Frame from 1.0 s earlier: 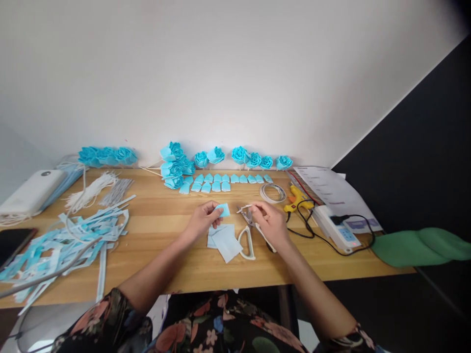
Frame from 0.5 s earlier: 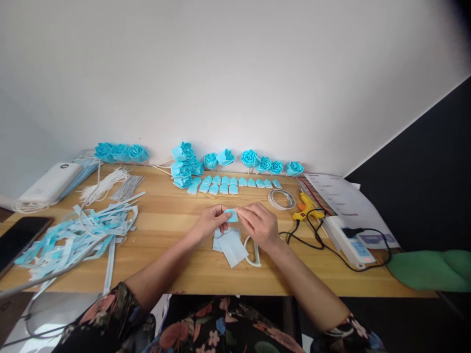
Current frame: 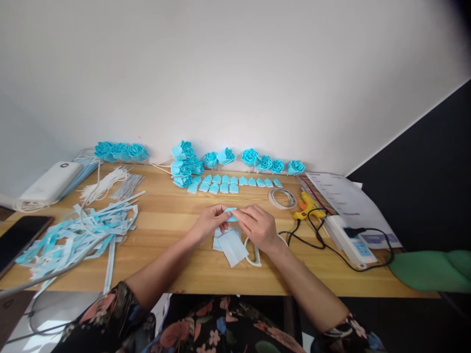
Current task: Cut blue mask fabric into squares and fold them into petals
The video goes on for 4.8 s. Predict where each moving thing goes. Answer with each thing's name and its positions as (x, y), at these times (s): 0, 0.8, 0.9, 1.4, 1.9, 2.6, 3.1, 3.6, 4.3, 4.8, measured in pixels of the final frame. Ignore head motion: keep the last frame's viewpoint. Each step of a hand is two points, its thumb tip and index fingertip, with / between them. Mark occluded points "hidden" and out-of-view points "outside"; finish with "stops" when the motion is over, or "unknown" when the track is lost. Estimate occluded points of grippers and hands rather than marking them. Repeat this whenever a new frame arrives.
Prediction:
left hand: (235, 212)/(229, 217) (232, 209)/(228, 217) (235, 212)/(229, 218) (241, 219)/(234, 221) (234, 210)/(228, 216) (234, 210)/(228, 216) (235, 210)/(230, 219) (236, 212)/(230, 221) stops
right hand: (241, 216)/(231, 212) (242, 216)/(234, 211) (245, 210)/(237, 204) (241, 216)/(235, 199) (267, 199)/(263, 190) (253, 211)/(251, 213) (252, 209)/(247, 209) (244, 216)/(240, 214) (239, 218)/(235, 217) (244, 211)/(239, 199)

